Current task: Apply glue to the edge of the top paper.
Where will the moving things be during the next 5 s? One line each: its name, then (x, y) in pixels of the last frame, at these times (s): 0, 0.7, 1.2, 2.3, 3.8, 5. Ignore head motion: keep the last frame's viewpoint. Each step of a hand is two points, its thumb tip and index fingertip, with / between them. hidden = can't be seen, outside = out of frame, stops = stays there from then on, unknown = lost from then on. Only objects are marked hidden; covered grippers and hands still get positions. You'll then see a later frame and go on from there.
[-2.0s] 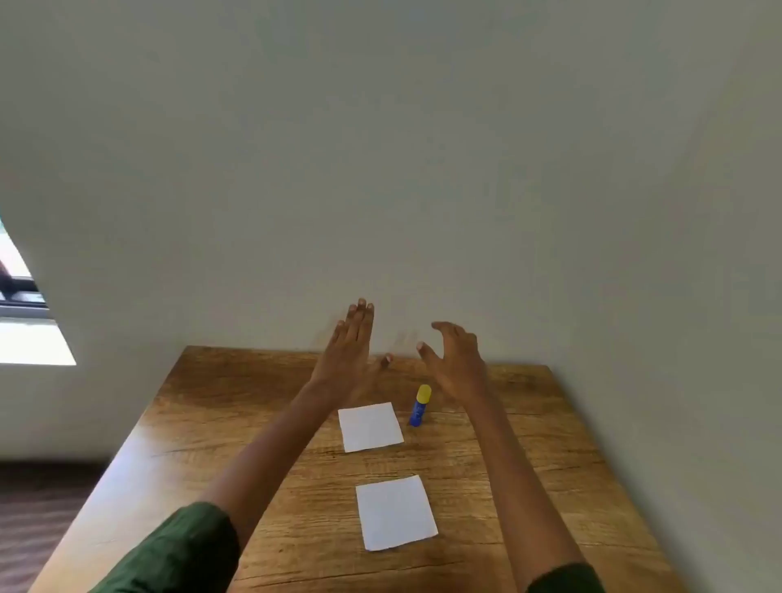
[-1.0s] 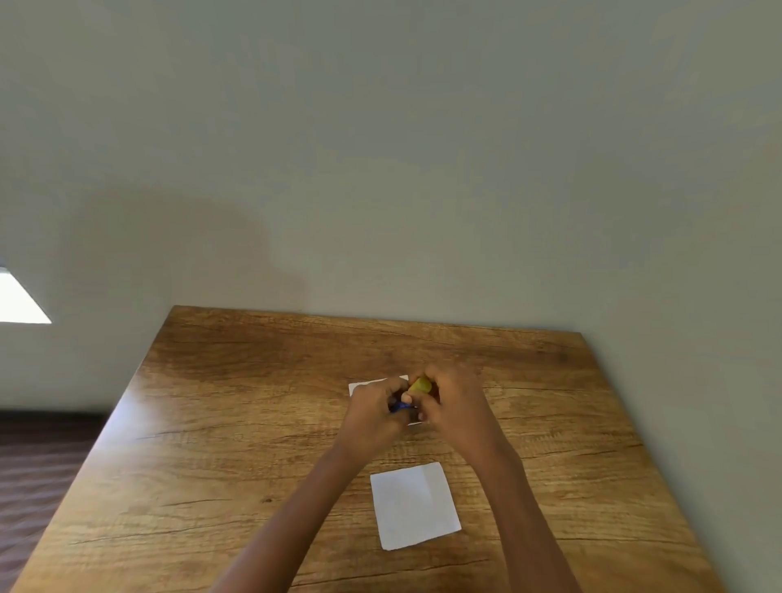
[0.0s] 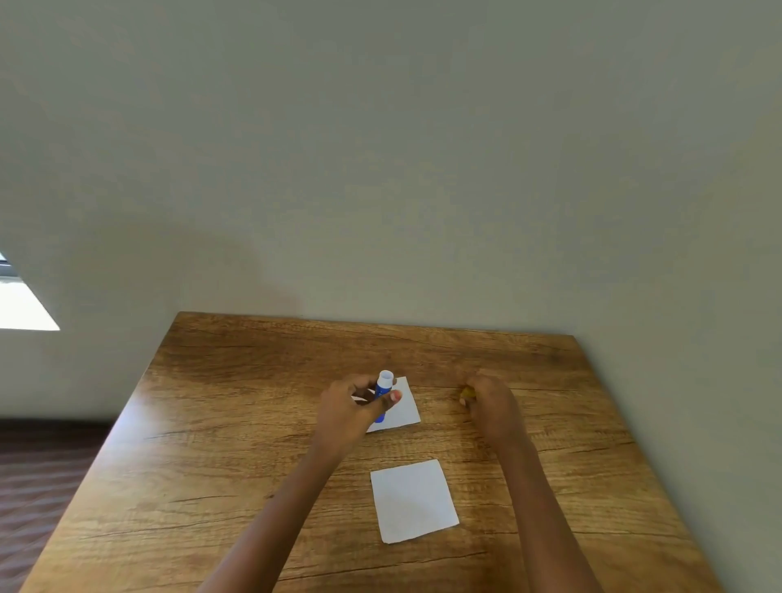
blue glue stick: (382, 395) (386, 386) (390, 376) (396, 379) (398, 378) (401, 372)
left hand: (397, 391)/(392, 381) (394, 375)/(393, 379) (398, 365)/(397, 367) (405, 370)/(405, 364) (408, 369)/(405, 362) (412, 368)/(409, 360)
right hand: (472, 397)/(458, 393) (391, 404)/(391, 395) (396, 394)/(391, 399) (405, 387)/(405, 401) (397, 398)/(411, 388) (406, 388)/(408, 386)

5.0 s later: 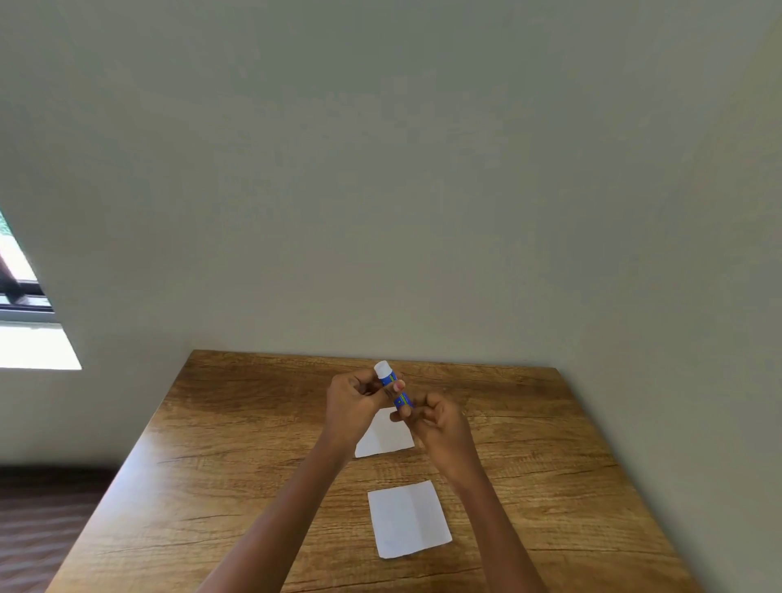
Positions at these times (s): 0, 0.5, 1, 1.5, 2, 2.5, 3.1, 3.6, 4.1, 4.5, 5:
blue glue stick: (393, 386) (397, 387) (396, 387) (396, 388) (396, 388) (398, 386) (400, 383) (397, 386) (394, 384) (391, 395) (422, 400)
left hand: (403, 385)/(400, 379) (404, 384)/(403, 378) (403, 383)/(402, 377) (403, 384)/(403, 377) (402, 384)/(403, 376) (403, 383)/(404, 374) (406, 380)/(407, 372) (401, 381)/(403, 373) (397, 384)/(400, 376) (396, 393)/(397, 387) (369, 431)/(360, 397)
right hand: (398, 404)/(400, 404) (402, 405)/(398, 409) (404, 401)/(391, 407) (406, 401)/(401, 405) (407, 403)/(399, 409) (410, 399)/(395, 405) (409, 398)/(401, 399) (409, 400)/(394, 404) (398, 406)/(395, 402) (403, 408)/(386, 414) (418, 404)/(423, 394)

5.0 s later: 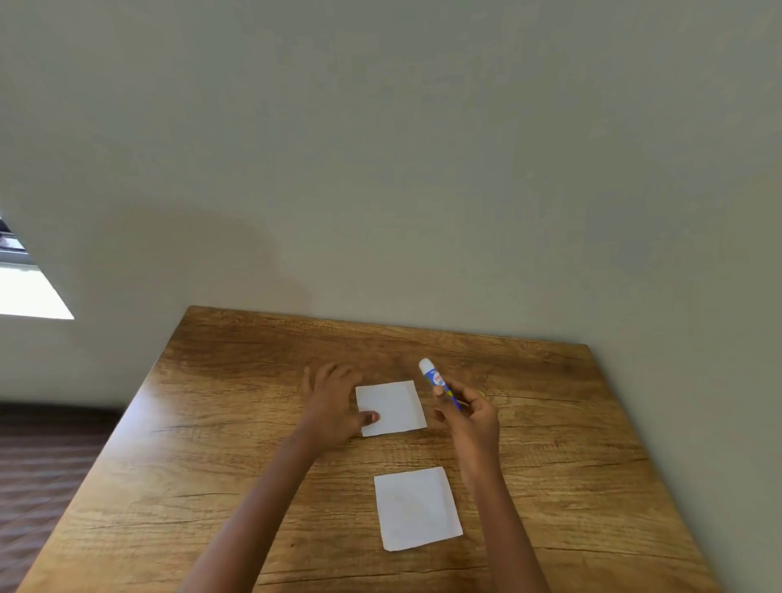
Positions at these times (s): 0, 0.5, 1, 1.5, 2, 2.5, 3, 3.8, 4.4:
blue glue stick: (440, 384) (389, 396) (380, 397) (413, 394) (436, 396) (446, 431) (416, 441) (424, 439) (438, 417)
left hand: (379, 410)/(369, 371) (376, 412)/(355, 369) (376, 415)/(357, 369) (375, 414)/(361, 370) (376, 413)/(382, 394) (376, 412)/(381, 394) (364, 402)/(381, 393) (359, 404)/(382, 393) (346, 388)/(364, 363)
right hand: (435, 388)/(441, 376) (380, 395)/(386, 382) (371, 398)/(379, 382) (404, 394)/(416, 380) (426, 396)/(437, 386) (436, 432)/(447, 415) (403, 442)/(413, 426) (411, 442)/(421, 424) (426, 418)/(431, 407)

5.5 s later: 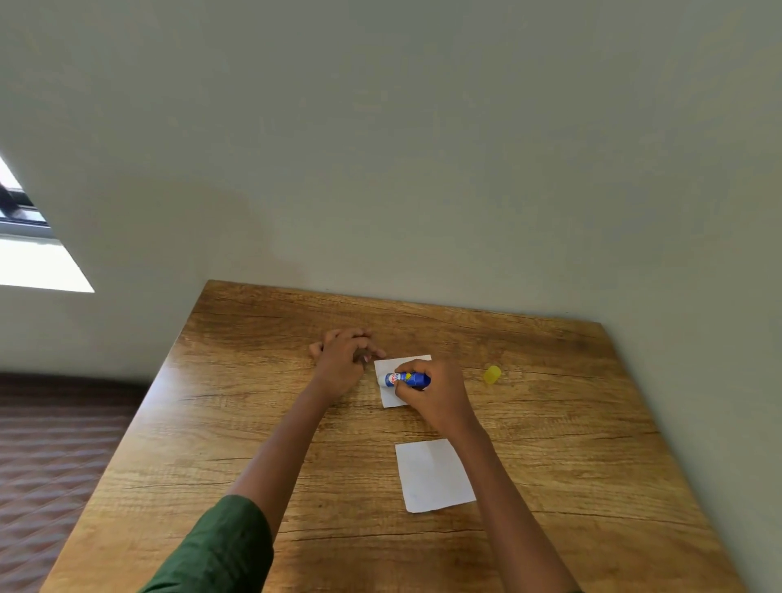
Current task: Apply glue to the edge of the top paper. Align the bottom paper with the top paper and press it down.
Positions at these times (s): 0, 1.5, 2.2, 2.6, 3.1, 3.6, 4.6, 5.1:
blue glue stick: (407, 380) (533, 369) (520, 366) stops
white paper square: (396, 375) (396, 375) (396, 375) (396, 375) (396, 375) (396, 375) (419, 368) (417, 380)
left hand: (359, 357)/(384, 350) (396, 379)/(378, 358) (395, 382)/(379, 356) (395, 383)/(381, 358) (395, 382)/(379, 356) (396, 382)/(380, 355) (399, 360)/(396, 360) (397, 368)/(393, 364)
right hand: (395, 382)/(398, 365) (517, 375)/(537, 366) (519, 386)/(537, 373) (448, 378)/(444, 372) (440, 355)/(430, 356) (437, 353)/(434, 362) (466, 360)/(465, 353) (443, 464)/(459, 451)

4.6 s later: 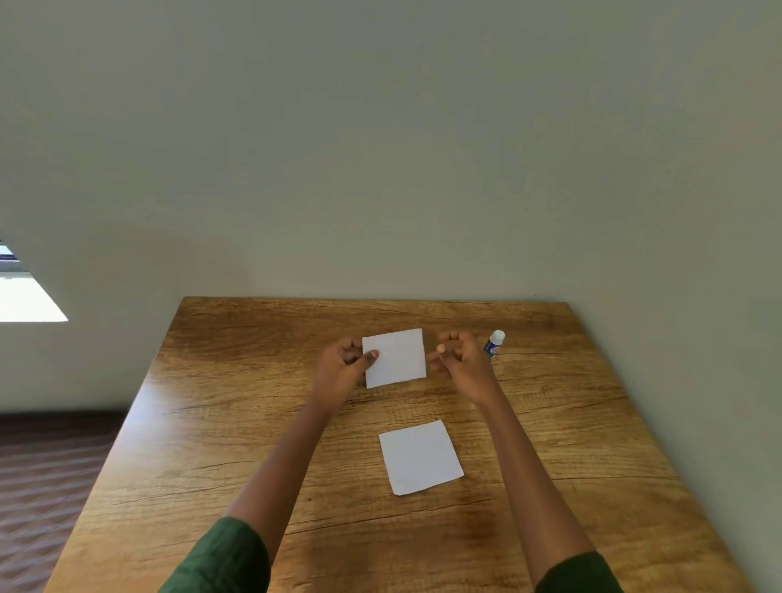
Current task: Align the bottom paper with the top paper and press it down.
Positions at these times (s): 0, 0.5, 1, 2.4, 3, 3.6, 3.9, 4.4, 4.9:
white paper square: (395, 358) (395, 370) (378, 371) hidden hidden hidden hidden hidden hidden
white paper square: (420, 457) (418, 462) (419, 373) (396, 368) stops
right hand: (439, 347)/(438, 341) (426, 447)/(439, 432) (434, 359)/(442, 350) (410, 355)/(419, 350) (415, 340)/(420, 341) (415, 344)/(428, 334) (415, 346)/(432, 331) (414, 341)/(434, 332) (414, 341)/(435, 325)

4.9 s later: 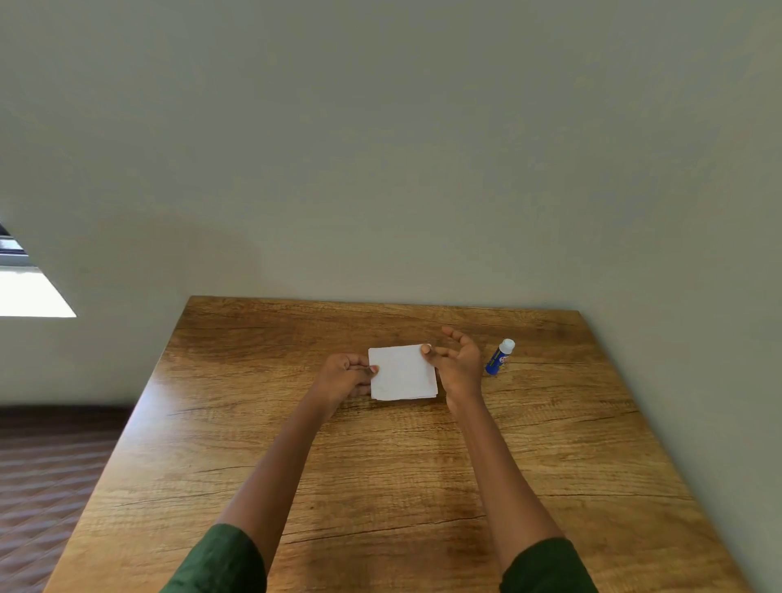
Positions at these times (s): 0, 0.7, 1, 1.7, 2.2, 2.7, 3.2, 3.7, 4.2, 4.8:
white paper square: (402, 372) (400, 366) (401, 366) (401, 363) (401, 366) (393, 377) (394, 369) (402, 388) (409, 378) (414, 394)
left hand: (377, 370)/(381, 368) (376, 367)/(380, 364) (376, 366)/(380, 363) (376, 366)/(381, 364) (382, 348)/(381, 350) (384, 353)/(385, 353) (379, 348)/(381, 351) (408, 348)/(408, 350) (397, 345)/(398, 346) (416, 350)/(415, 347)
right hand: (421, 347)/(443, 331) (418, 343)/(436, 336) (419, 343)/(422, 349) (415, 340)/(419, 344) (399, 338)/(408, 339) (399, 343)/(397, 342) (410, 357)/(411, 345) (407, 358)/(407, 341) (426, 342)/(424, 336) (405, 354)/(410, 356)

